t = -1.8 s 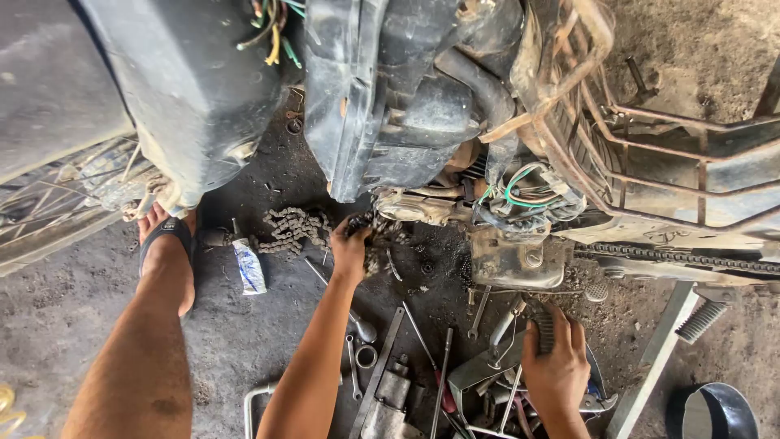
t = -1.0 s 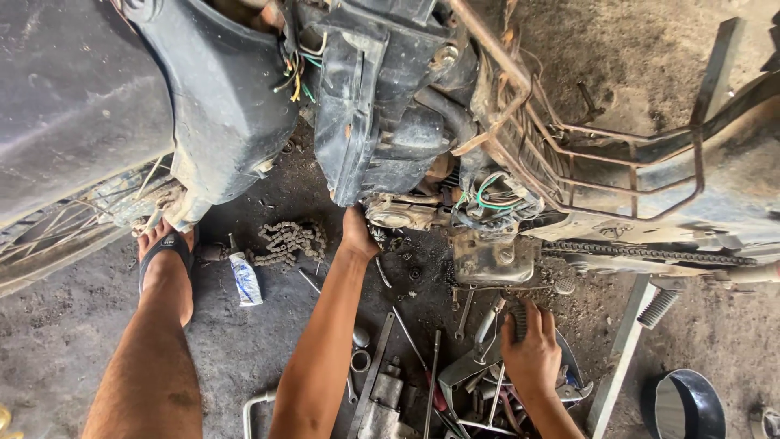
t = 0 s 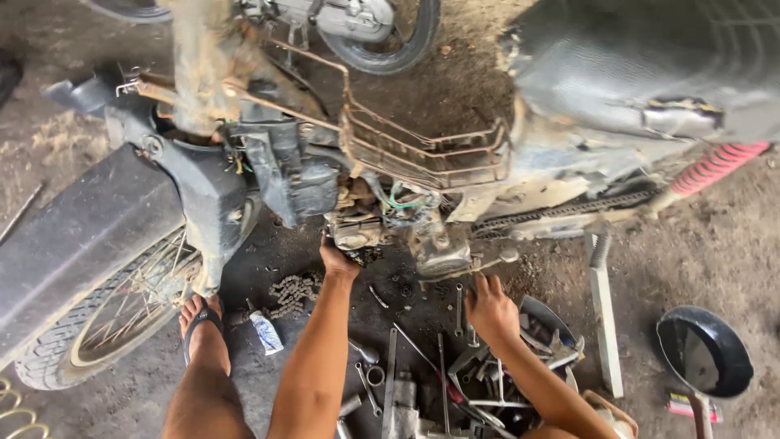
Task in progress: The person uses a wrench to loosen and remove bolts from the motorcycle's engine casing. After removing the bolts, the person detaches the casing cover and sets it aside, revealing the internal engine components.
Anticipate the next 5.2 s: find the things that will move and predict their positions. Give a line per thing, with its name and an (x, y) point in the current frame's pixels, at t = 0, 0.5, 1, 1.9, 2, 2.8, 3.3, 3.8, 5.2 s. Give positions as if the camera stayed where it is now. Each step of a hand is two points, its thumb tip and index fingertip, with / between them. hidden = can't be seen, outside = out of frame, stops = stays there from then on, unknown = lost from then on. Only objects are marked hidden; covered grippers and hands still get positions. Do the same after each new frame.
dark floral-patterned rag: (363, 254) (370, 256) (373, 255) (336, 279) (331, 294) (326, 348) stops
left hand: (327, 227)/(347, 213) (327, 226)/(347, 211) (326, 229)/(346, 213) (299, 278)/(311, 270) (290, 279)/(293, 278) (350, 257)/(341, 259) (315, 217)/(306, 226) (318, 211)/(313, 224) (317, 211)/(315, 210)

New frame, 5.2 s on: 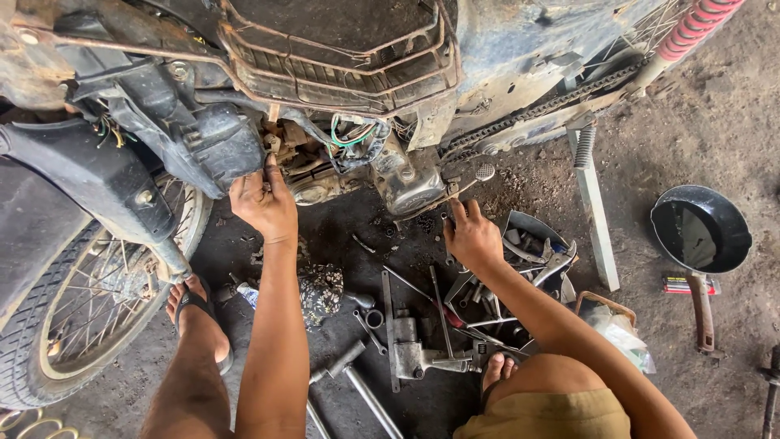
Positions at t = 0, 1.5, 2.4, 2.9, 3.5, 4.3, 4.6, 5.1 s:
steel T-handle socket wrench: (441, 312) (441, 312) (539, 252) (512, 218) (499, 195) (490, 206) stops
left hand: (268, 164)/(265, 164) (404, 239)/(393, 223) (408, 236)/(417, 238) (405, 228)/(406, 224) (422, 222)/(422, 212) (417, 224)/(415, 213) (412, 225)/(415, 219) (414, 226)/(415, 223)
right hand: (446, 222)/(457, 197) (447, 357)/(436, 337) (592, 188)/(611, 197) (556, 183)/(564, 197) (533, 162)/(533, 186) (527, 180)/(533, 193) (527, 174)/(527, 189) (523, 179)/(523, 189)

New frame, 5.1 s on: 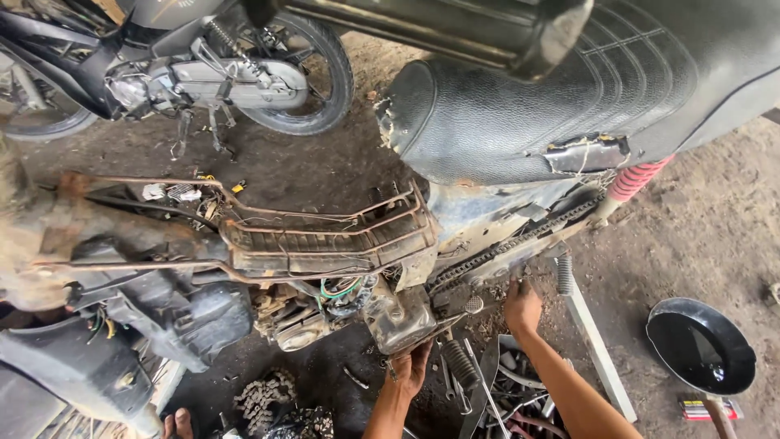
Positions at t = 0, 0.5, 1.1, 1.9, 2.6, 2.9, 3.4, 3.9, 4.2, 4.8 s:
right hand: (513, 279)/(516, 287) (515, 280)/(516, 294) (511, 274)/(506, 286) (551, 280)/(534, 286) (546, 292)/(530, 284) (517, 274)/(510, 269) (501, 286)/(510, 282) (532, 272)/(527, 271) (546, 284)/(527, 285) (512, 276)/(508, 279)

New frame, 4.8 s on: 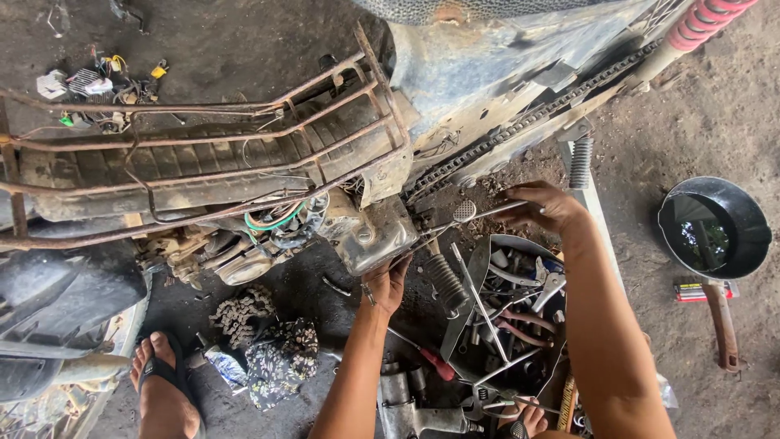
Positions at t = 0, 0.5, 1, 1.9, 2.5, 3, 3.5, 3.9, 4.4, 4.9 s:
right hand: (509, 188)/(503, 191) (530, 179)/(528, 176) (540, 198)/(524, 184) (525, 169)/(527, 165) (502, 157)/(492, 175) (523, 169)/(514, 168) (527, 193)/(513, 186) (505, 158)/(495, 173) (547, 183)/(524, 168) (511, 191)/(501, 191)

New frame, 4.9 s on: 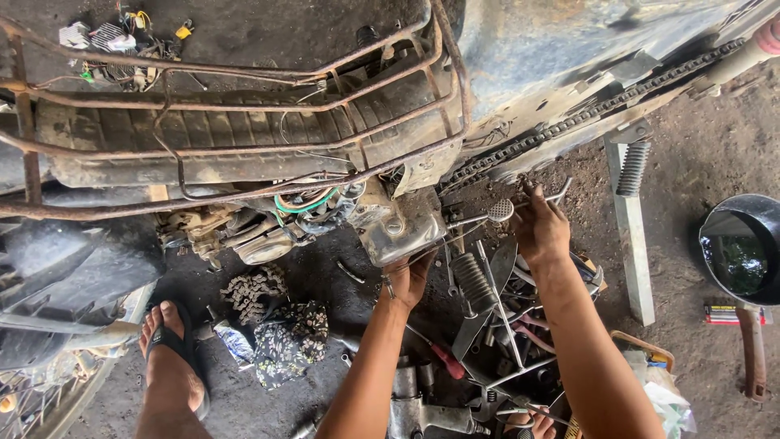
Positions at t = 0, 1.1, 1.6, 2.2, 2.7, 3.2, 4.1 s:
left hand: (410, 243)/(415, 235) (410, 244)/(414, 234) (414, 242)/(416, 235) (412, 245)/(412, 232) (411, 247)/(411, 236) (411, 245)/(410, 234) (432, 242)/(428, 232)
right hand: (543, 193)/(533, 191) (563, 175)/(543, 187) (550, 188)/(548, 181) (573, 186)/(563, 179) (556, 172)/(545, 179) (570, 193)/(553, 177) (540, 195)/(524, 191)

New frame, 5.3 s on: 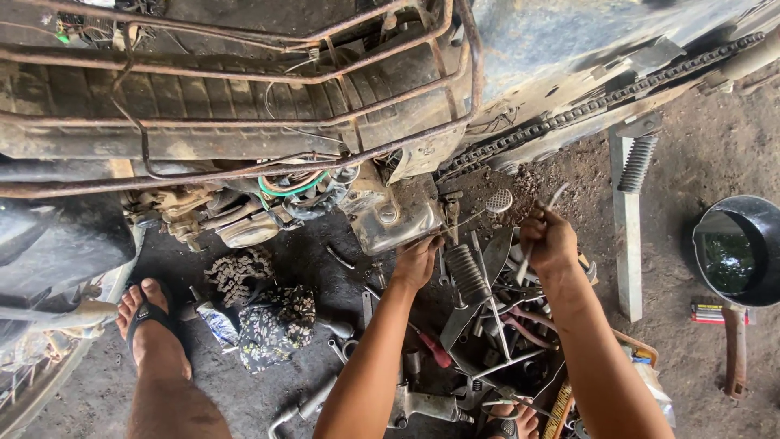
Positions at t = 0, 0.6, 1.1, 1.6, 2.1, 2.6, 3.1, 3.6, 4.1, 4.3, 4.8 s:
steel T-handle socket wrench: (531, 246) (491, 229) (492, 242) (483, 291) (419, 363) (414, 403) stops
steel hammer with pipe handle: (317, 401) (317, 401) (317, 401) (317, 401) (317, 401) (342, 437) (325, 395) (344, 277) (340, 273) (341, 269) (343, 265)
left hand: (429, 232)/(428, 225) (397, 224)/(407, 218) (396, 221)/(406, 215) (385, 250)/(387, 256) (349, 327)/(335, 339) (345, 408)/(327, 413) (331, 363)/(327, 364) (351, 225)/(355, 241) (353, 225)/(357, 245) (356, 231)/(359, 250) (358, 219)/(359, 243)
right hand: (548, 209)/(537, 204) (496, 212)/(488, 204) (496, 204)/(486, 199) (486, 254)/(479, 258) (410, 349)/(418, 355) (390, 397)/(416, 400) (480, 230)/(484, 214) (475, 197)/(511, 179) (474, 192)/(495, 194) stops

